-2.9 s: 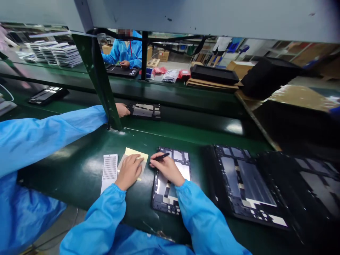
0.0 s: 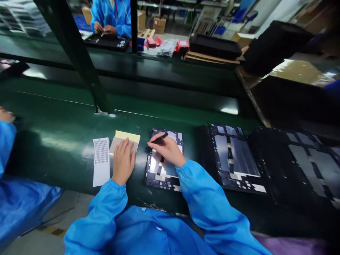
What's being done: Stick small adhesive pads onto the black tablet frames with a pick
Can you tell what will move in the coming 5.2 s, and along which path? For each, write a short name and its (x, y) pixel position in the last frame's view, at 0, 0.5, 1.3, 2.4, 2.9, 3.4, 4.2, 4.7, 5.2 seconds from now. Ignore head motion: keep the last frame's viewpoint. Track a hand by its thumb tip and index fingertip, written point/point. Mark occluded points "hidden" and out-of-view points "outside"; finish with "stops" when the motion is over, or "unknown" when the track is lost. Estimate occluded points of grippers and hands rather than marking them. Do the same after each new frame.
black tweezer-style pick: (159, 138) (141, 133) (176, 155) (185, 180) (183, 183) (184, 182) (173, 184) (154, 194) (163, 202)
white sheet of small dot stickers: (101, 161) (101, 161) (101, 161) (101, 161) (101, 161) (101, 161) (120, 191) (132, 200) (135, 195)
left hand: (132, 154)/(133, 145) (129, 150)/(129, 145) (132, 150)/(130, 145) (163, 185)/(161, 171) (162, 185)/(160, 171) (159, 190)/(158, 178) (120, 173)/(119, 156) (137, 186)/(136, 171) (138, 184)/(134, 167)
right hand: (151, 147)/(154, 144) (134, 137)/(135, 136) (166, 160)/(169, 158) (174, 185)/(174, 183) (174, 188)/(173, 185) (175, 187)/(175, 186) (156, 183)/(157, 184) (145, 186)/(137, 183) (149, 194)/(144, 192)

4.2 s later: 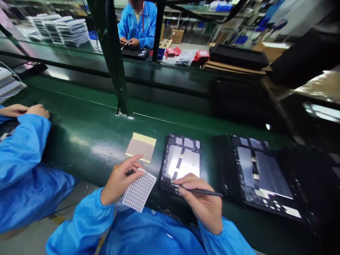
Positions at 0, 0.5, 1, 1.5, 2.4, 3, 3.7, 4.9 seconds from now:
black tweezer-style pick: (201, 191) (177, 199) (187, 208) (193, 208) (189, 198) (207, 203) (216, 194) (208, 189)
white sheet of small dot stickers: (139, 191) (151, 202) (153, 198) (143, 196) (153, 202) (121, 167) stops
left hand: (143, 173)/(142, 156) (159, 188)/(157, 173) (159, 187)/(155, 170) (147, 186)/(143, 170) (155, 196)/(154, 177) (124, 145)/(116, 134) (175, 189)/(178, 187) (176, 190)/(183, 190)
right hand: (181, 188)/(183, 189) (167, 190)/(160, 185) (171, 199)/(168, 195) (176, 201)/(175, 199) (175, 198)/(174, 195) (195, 203)/(197, 198) (205, 192)/(205, 188) (199, 188)/(202, 188)

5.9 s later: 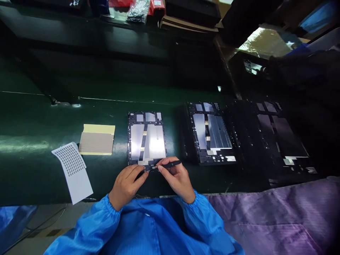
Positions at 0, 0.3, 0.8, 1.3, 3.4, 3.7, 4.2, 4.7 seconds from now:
black tweezer-style pick: (168, 165) (168, 165) (182, 165) hidden hidden (115, 127) (114, 124) (149, 145)
black tablet frame: (147, 141) (147, 141) (147, 141) (146, 115) (58, 62) stops
left hand: (142, 176)/(148, 173) (142, 175)/(149, 172) (141, 176)/(149, 173) (131, 158)/(116, 143) (106, 166)/(108, 157) (106, 155)/(109, 146) (105, 154)/(109, 143) (109, 157)/(110, 147)
right hand: (159, 167)/(162, 165) (160, 166)/(163, 165) (177, 163)/(171, 162) (144, 137)/(152, 126) unknown

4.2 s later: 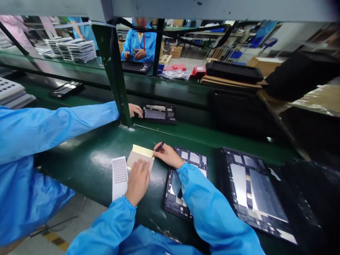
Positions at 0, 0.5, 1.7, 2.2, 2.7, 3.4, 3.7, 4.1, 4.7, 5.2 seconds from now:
black tweezer-style pick: (159, 148) (196, 177) (202, 210) (177, 156) (165, 160) (220, 204) (217, 215) (217, 217) (215, 216) (213, 215)
yellow sheet of grey adhesive strips: (140, 159) (140, 159) (140, 159) (145, 166) stops
left hand: (145, 172)/(150, 163) (150, 175)/(153, 167) (179, 212)/(176, 198) (149, 175)/(153, 169) (149, 177)/(156, 171) (160, 182)/(160, 171) (181, 211)/(179, 184) stops
right hand: (152, 154)/(155, 150) (185, 183)/(187, 178) (192, 214)/(190, 211) (168, 162)/(170, 160) (159, 165)/(159, 165) (205, 207)/(204, 203) (206, 220)/(204, 217) (207, 221)/(204, 219) (206, 220)/(202, 219) (204, 219)/(201, 219)

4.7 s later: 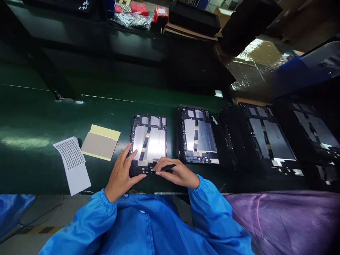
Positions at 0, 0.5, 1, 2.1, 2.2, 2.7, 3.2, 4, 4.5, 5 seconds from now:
black tweezer-style pick: (166, 168) (165, 168) (168, 167) (122, 168) (125, 171) (134, 180) (139, 183) (154, 167) (152, 169) (175, 168)
white sheet of small dot stickers: (74, 164) (74, 164) (74, 164) (106, 186) (108, 189) (117, 194) (118, 194) (116, 192) (115, 193) (64, 173)
left hand: (142, 172)/(137, 151) (143, 172)/(137, 150) (141, 172)/(137, 152) (102, 177)/(103, 169) (106, 178)/(106, 170) (115, 184)/(115, 179) (118, 181)/(117, 183) (123, 181)/(120, 180) (119, 180)/(117, 178) (85, 164)/(57, 152)
right hand: (159, 174)/(156, 174) (157, 174)/(156, 174) (160, 172)/(158, 170) (114, 171)/(110, 172) (109, 178)/(110, 174) (118, 181)/(117, 183) (123, 181)/(121, 185) (142, 170)/(140, 171) (144, 170)/(141, 171) (167, 169)/(168, 167)

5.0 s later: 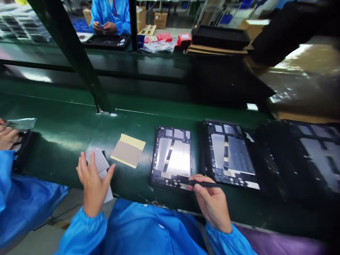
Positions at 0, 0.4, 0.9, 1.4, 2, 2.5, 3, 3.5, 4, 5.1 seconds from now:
black tweezer-style pick: (203, 184) (209, 196) (201, 196) (199, 195) (202, 199) (201, 197) (201, 197) (201, 196) (204, 200) (201, 197)
left hand: (116, 167)/(98, 153) (169, 184)/(173, 181) (171, 182)/(174, 180) (171, 182)/(174, 180) (172, 182)/(175, 180) stops
right hand: (194, 184)/(195, 182) (197, 189)/(197, 190) (189, 186)/(188, 187) (186, 186)/(187, 186) (189, 187)/(189, 187) stops

